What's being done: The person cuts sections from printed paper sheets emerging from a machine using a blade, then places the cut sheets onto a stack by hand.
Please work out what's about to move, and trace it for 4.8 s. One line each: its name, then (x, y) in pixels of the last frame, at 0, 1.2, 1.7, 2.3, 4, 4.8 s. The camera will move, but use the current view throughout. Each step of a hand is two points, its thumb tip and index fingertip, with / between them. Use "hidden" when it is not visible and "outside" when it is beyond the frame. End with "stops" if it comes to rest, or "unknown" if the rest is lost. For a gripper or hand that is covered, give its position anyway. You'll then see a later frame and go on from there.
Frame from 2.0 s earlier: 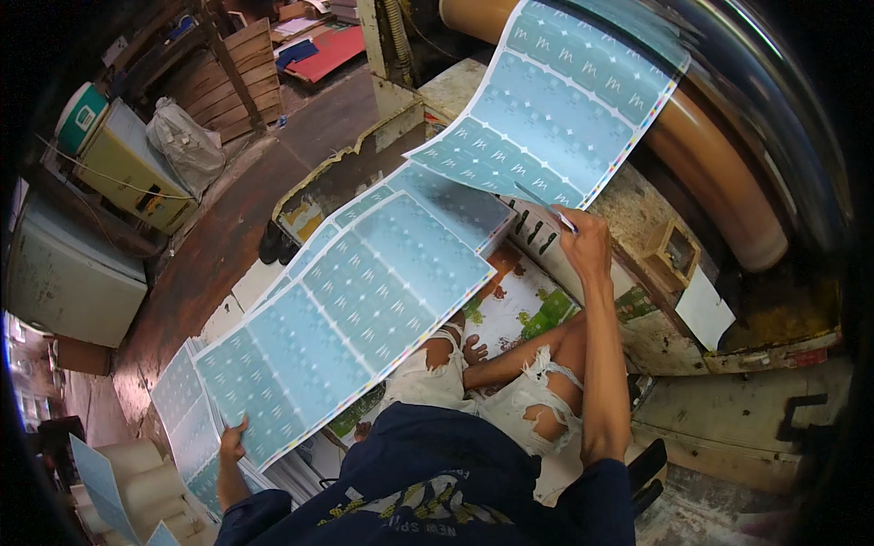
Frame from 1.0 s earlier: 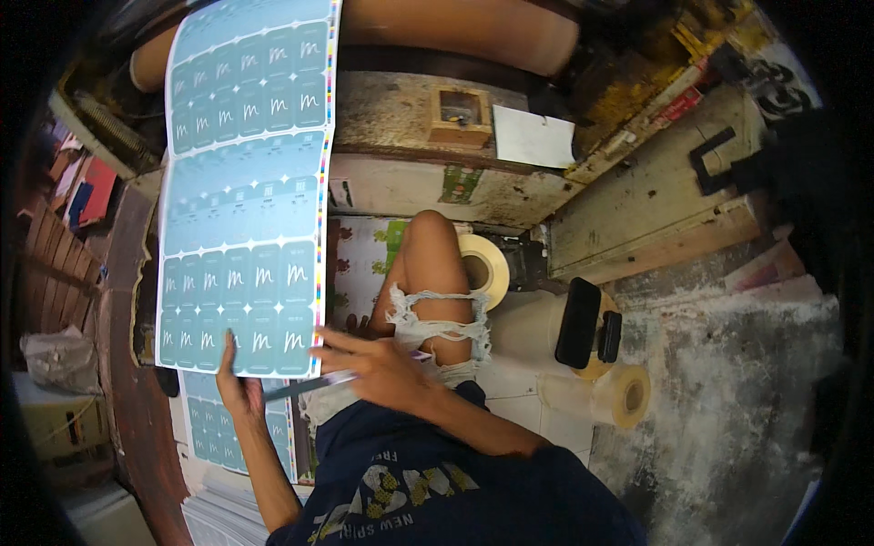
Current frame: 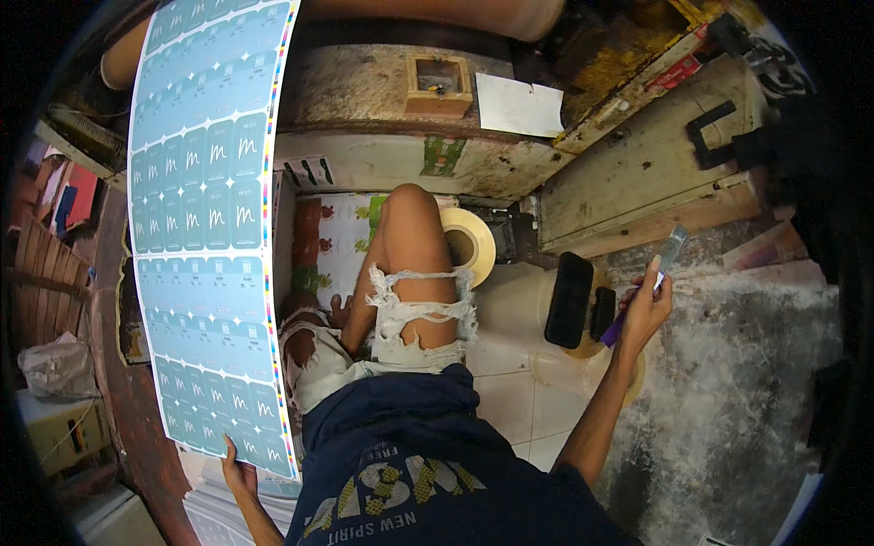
purple-handled knife: (647, 284) (330, 32) (334, 7) (266, 410) (291, 481) (295, 82)
blue printed sheet: (205, 253) (237, 255) (242, 292) (236, 402) (193, 489) hidden
blue printed sheet: (212, 11) outside outside (159, 414) (168, 319) (200, 313)
left hand: (226, 440)/(226, 427) (250, 470)/(245, 462) (257, 491)/(253, 488) (250, 496)/(240, 512) (217, 491)/(221, 454) (269, 520)/(259, 508)
right hand: (656, 262)/(642, 274) (350, 31)/(336, 5) (355, 6)/outside (275, 409)/(248, 404) (303, 470)/(272, 466) (280, 60)/(281, 64)

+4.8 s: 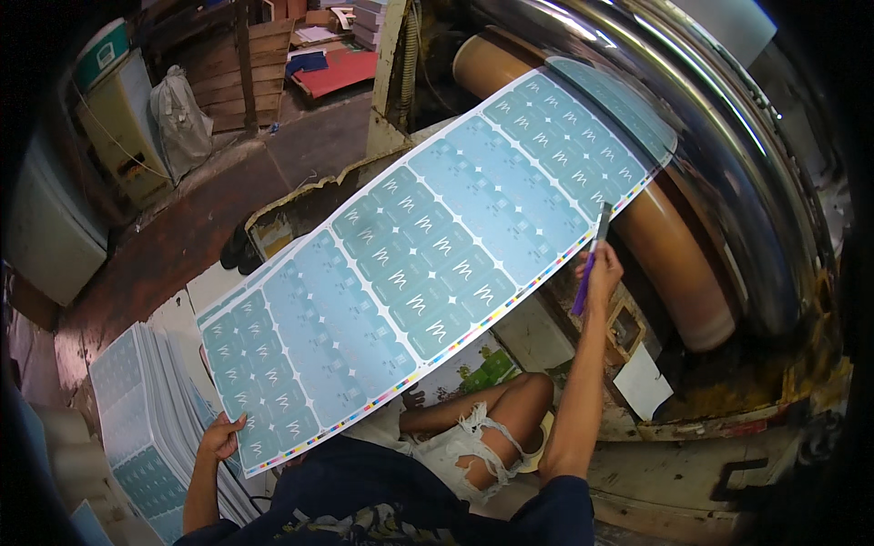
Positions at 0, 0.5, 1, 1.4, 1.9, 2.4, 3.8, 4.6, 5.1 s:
purple-handled knife: (593, 257) (589, 214) (542, 236) (423, 332) (408, 361) (388, 397) (640, 214) (625, 179) (643, 178)
blue printed sheet: (389, 280) (398, 275) (320, 331) (289, 347) (278, 344) (272, 342) (245, 314) hidden hidden
blue printed sheet: (563, 139) (584, 129) (529, 156) (426, 242) (417, 254) (416, 267) (444, 239) (446, 240) (398, 291)
blue printed sheet: hidden hidden hidden hidden hidden hidden (594, 116) (610, 108) (608, 119)
left hand: (244, 420)/(246, 406) (245, 407)/(246, 398) (207, 440)/(204, 435) (210, 419)/(210, 414) (212, 401)/(187, 393) (261, 425)/(216, 386) (310, 366)/(311, 360) (302, 375)/(303, 371) (261, 406)/(253, 397)
right hand: (601, 240)/(594, 239) (607, 225)/(606, 187) (552, 255)/(544, 232) (427, 348)/(422, 326) (407, 376)/(402, 351) (393, 403)/(381, 377) (650, 198)/(641, 198) (641, 190)/(637, 158) (637, 191)/(627, 179)

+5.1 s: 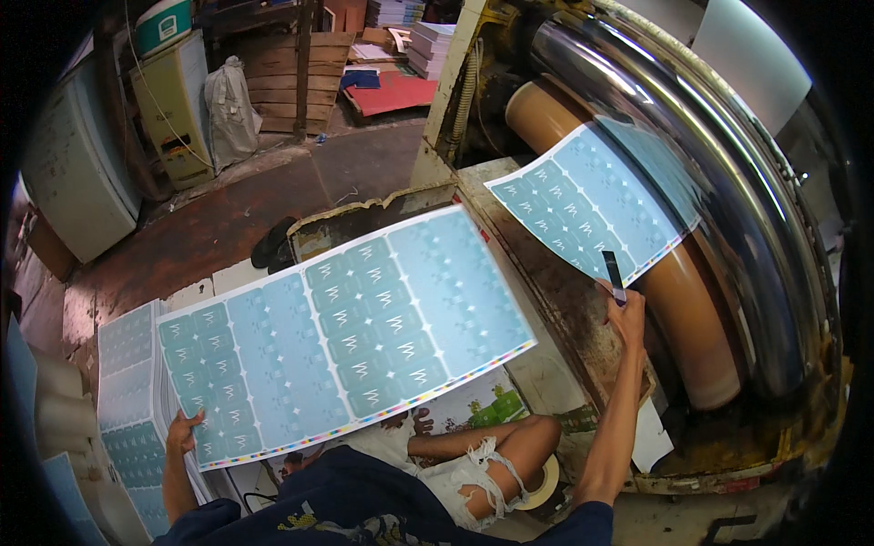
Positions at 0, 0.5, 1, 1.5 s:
purple-handled knife: (616, 280) (336, 402) (293, 421) (290, 433)
blue printed sheet: (341, 341) (229, 359) (236, 355) (231, 351)
blue printed sheet: (590, 205) (320, 317) (294, 332) (309, 331)
left hand: (199, 410)/(196, 399) (158, 393)/(158, 388) (185, 402)/(156, 373) (234, 404)/(212, 358)
right hand: (604, 294)/(597, 278) (329, 412)/(328, 394) (301, 430)/(289, 406) (297, 442)/(288, 415)

